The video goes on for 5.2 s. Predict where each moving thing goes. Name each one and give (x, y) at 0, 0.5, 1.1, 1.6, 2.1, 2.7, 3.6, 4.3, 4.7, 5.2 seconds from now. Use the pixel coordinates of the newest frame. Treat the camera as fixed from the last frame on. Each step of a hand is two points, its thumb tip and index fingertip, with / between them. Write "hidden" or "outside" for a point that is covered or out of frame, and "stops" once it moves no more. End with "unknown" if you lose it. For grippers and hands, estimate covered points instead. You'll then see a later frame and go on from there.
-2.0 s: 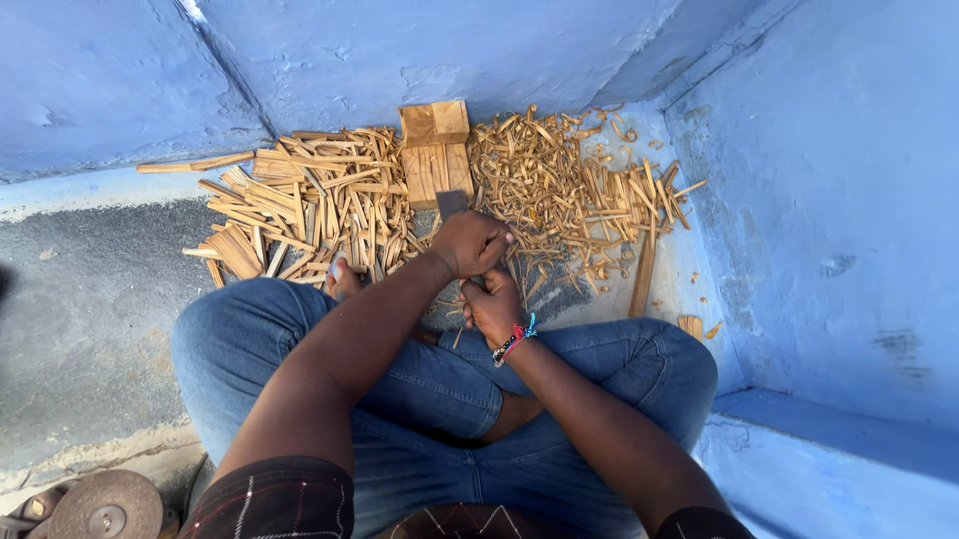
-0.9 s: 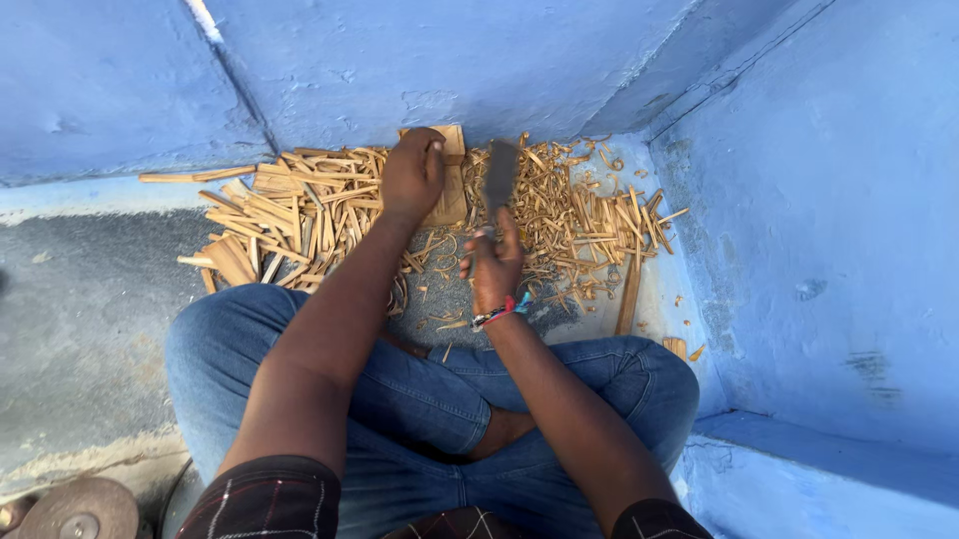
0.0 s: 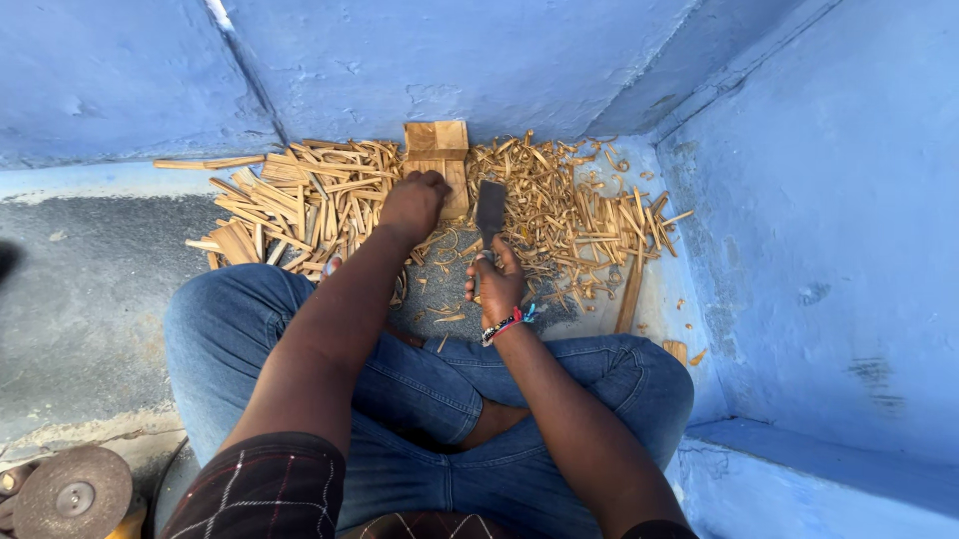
wide flat metal chisel: (489, 232) (473, 243) (460, 242) (448, 220) (448, 203) (531, 163) (475, 219) (464, 228) (476, 217) (475, 223)
small thin wood stick: hidden hidden hidden hidden (441, 163) (441, 166) (442, 170) (490, 149) hidden hidden
left hand: (434, 202)/(445, 193) (431, 194)/(444, 177) (437, 193)/(445, 181) (433, 195)/(442, 182) (434, 203)/(442, 187) (423, 164)/(431, 154) (428, 174)/(432, 158) (479, 158)/(487, 148) (443, 183)/(435, 176) (432, 189)/(444, 178)
right hand: (477, 258)/(494, 234) (467, 271)/(479, 246) (458, 269)/(464, 248) (446, 245)/(455, 226) (447, 233)/(455, 213) (511, 205)/(523, 187) (471, 248)/(481, 225) (461, 253)/(470, 230) (470, 246)/(482, 224) (470, 250)/(480, 228)

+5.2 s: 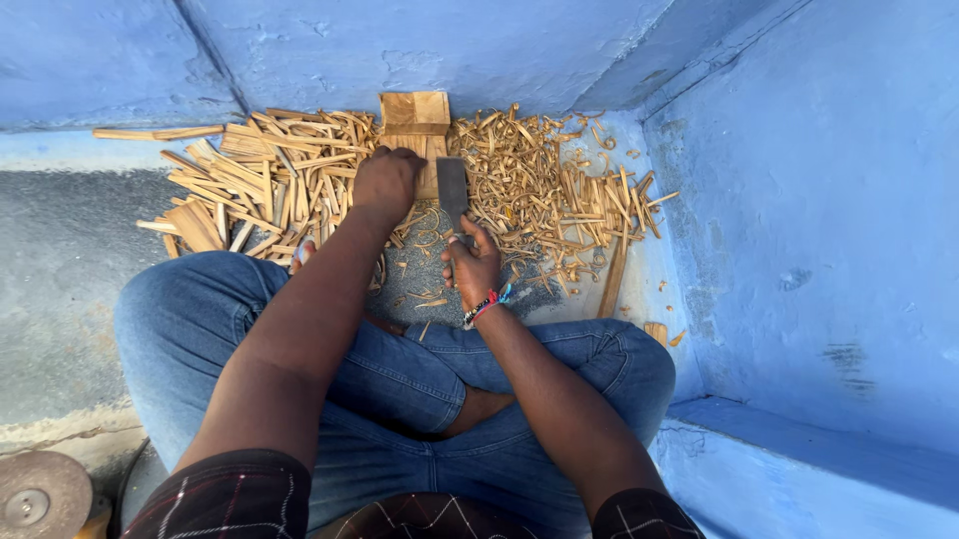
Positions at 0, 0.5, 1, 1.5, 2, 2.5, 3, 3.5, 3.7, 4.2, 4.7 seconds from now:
wide flat metal chisel: (456, 213) (440, 223) (440, 210) (440, 199) (439, 187) (480, 207) (454, 227) (439, 205) (433, 196) (445, 209) (441, 210)
small thin wood stick: hidden hidden hidden hidden (419, 159) (445, 164) (474, 169) (534, 208) (600, 181) hidden hidden
left hand: (409, 176)/(422, 164) (412, 174)/(423, 164) (413, 174)/(421, 159) (410, 172)/(421, 153) (396, 165)/(400, 145) (420, 165)/(422, 153) (466, 166)/(479, 161) (534, 226)/(522, 211) (606, 196)/(593, 182) (301, 133)/(304, 122) (299, 157)/(315, 142)
right hand: (451, 241)/(460, 217) (441, 252)/(445, 230) (446, 233)/(445, 216) (445, 218)/(444, 200) (442, 206)/(448, 189) (479, 235)/(487, 217) (446, 242)/(454, 221) (422, 250)/(430, 235) (415, 248)/(424, 230) (431, 247)/(445, 231) (433, 248)/(445, 230)

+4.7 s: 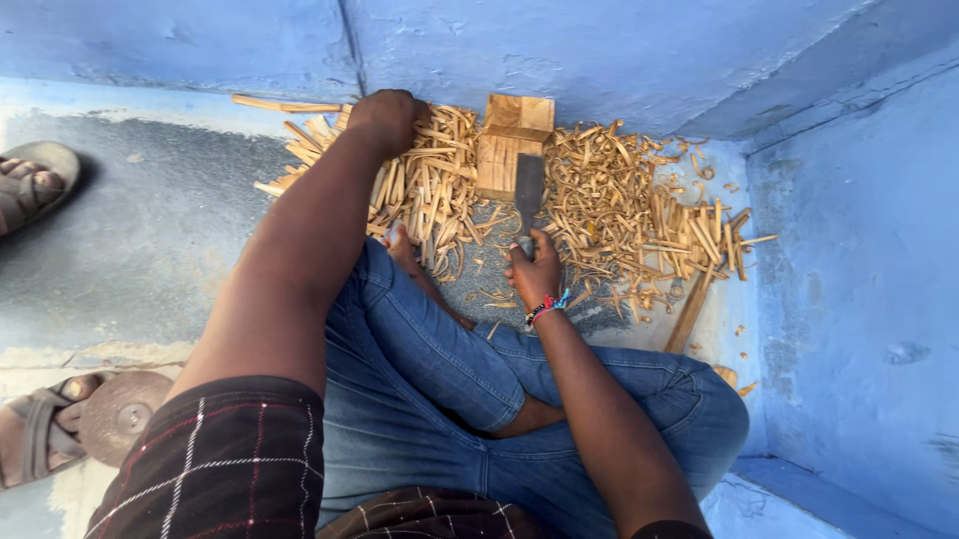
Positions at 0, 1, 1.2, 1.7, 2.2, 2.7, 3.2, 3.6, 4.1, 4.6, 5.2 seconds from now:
wide flat metal chisel: (527, 210) (529, 214) (529, 214) (530, 212) (530, 207) (530, 208) (533, 208) (531, 209) (528, 211) (534, 216) (531, 234)
short pale wood strip: hidden hidden hidden (497, 151) (515, 142) (504, 183) (500, 162) (509, 162) (514, 159) (514, 166) (514, 171)
left hand: (406, 133)/(423, 122) (411, 137)/(411, 122) (410, 139)/(411, 130) (498, 136)/(491, 146) (515, 155)/(514, 150) (512, 178)/(499, 169) (501, 160)/(491, 150) (478, 192)/(493, 184) (501, 188)/(498, 180) (491, 171)/(510, 158) (489, 183)/(504, 168)
right hand: (512, 245)/(526, 230) (515, 245)/(530, 229) (515, 243)/(529, 229) (514, 241)/(525, 228) (514, 240)/(524, 227) (515, 238)/(525, 225) (518, 240)/(529, 225) (517, 240)/(527, 226) (514, 242)/(524, 228) (518, 245)/(529, 232) (518, 268)/(540, 237)

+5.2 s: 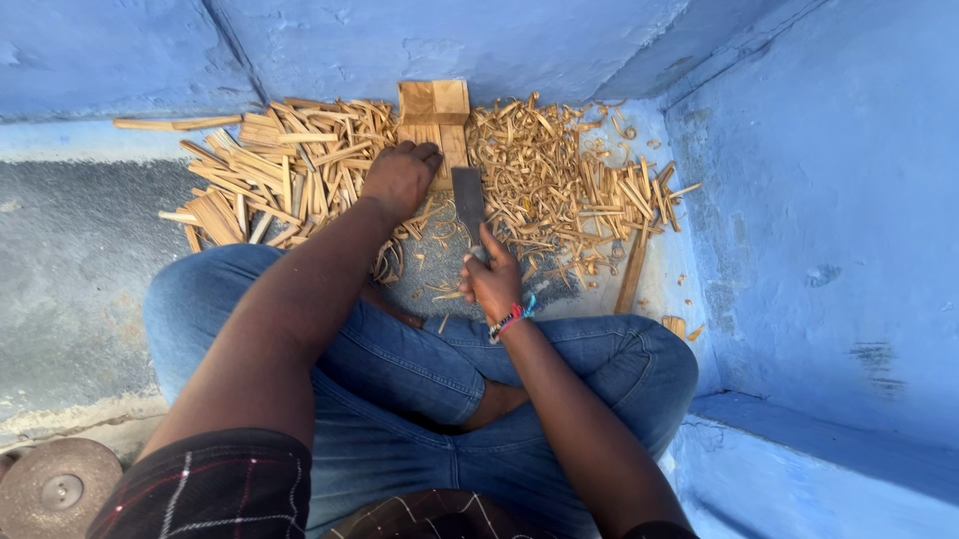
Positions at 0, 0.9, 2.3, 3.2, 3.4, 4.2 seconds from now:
wide flat metal chisel: (472, 220) (460, 225) (445, 162) (523, 204) (532, 185) (563, 177)
short pale wood strip: (444, 160) (438, 161) (440, 134) hidden hidden (510, 178)
left hand: (420, 176)/(433, 158) (425, 173)/(436, 156) (427, 190)/(439, 167) (443, 184)/(464, 167) (462, 181)/(474, 171) (495, 190)/(506, 180)
right hand: (466, 256)/(482, 222) (463, 260)/(468, 230) (441, 201)/(450, 176) (518, 218)/(526, 200) (524, 206)/(531, 190) (553, 198)/(557, 190)

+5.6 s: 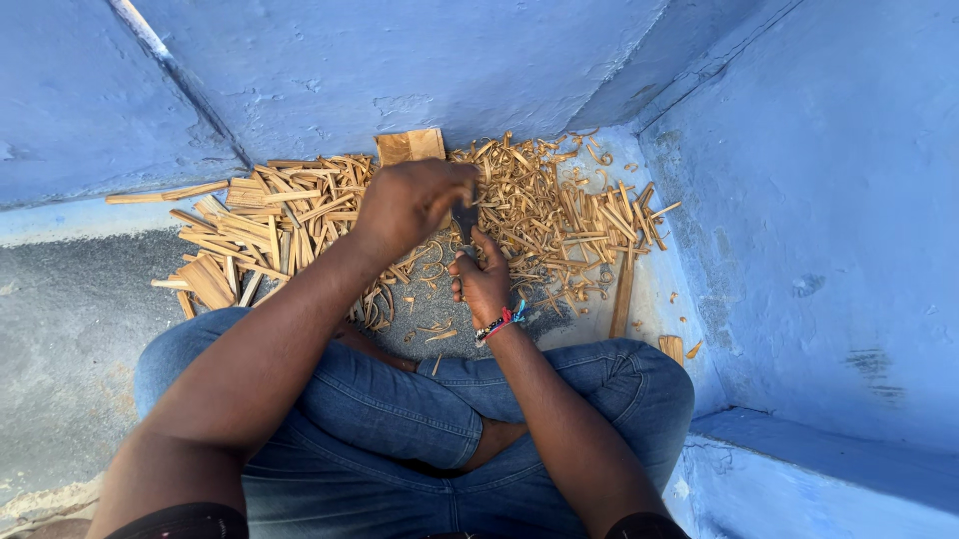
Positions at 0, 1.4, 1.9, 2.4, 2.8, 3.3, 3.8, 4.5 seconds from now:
wide flat metal chisel: (466, 228) (455, 256) (439, 245) (435, 228) (426, 209) (475, 238) (454, 243) (440, 267)
left hand: (465, 193)/(472, 174) (405, 222)/(419, 203) (408, 215)/(419, 199) (407, 206)/(419, 186) (398, 219)/(406, 191) (410, 228)/(420, 209) (406, 222)/(418, 206) (418, 267)/(419, 209)
right hand: (457, 256)/(474, 229) (454, 292)/(465, 261) (439, 282)/(445, 251) (433, 262)/(441, 233) (425, 234)/(433, 211) (476, 266)/(483, 239) (455, 279)/(465, 247) (442, 295)/(446, 266)

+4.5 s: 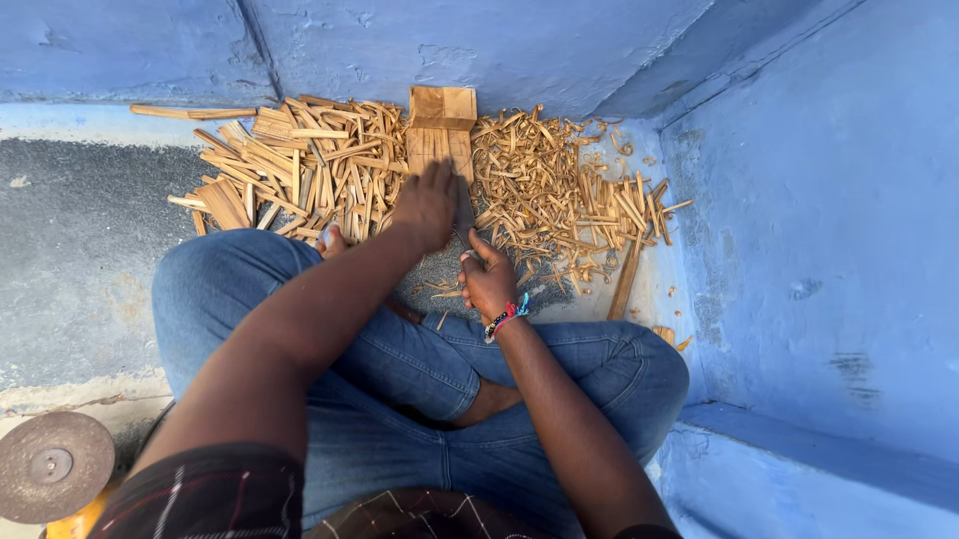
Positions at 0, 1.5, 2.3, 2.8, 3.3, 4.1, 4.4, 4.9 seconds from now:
wide flat metal chisel: (465, 229) (465, 195) (513, 213) (478, 206) (477, 235) (464, 221) (463, 212) (454, 174)
left hand: (443, 225)/(452, 168) (453, 195)/(457, 161) (439, 183)/(451, 168) (434, 186)/(443, 177) (430, 183)/(439, 169) (452, 198)/(454, 161) (456, 198)/(455, 162) (453, 209)/(462, 176)
right hand: (463, 256)/(469, 230) (457, 225)/(463, 205) (503, 230)/(516, 214) (476, 235)/(487, 213) (477, 266)/(486, 239) (463, 250)/(468, 227) (460, 239)/(467, 218) (457, 221)/(456, 197)

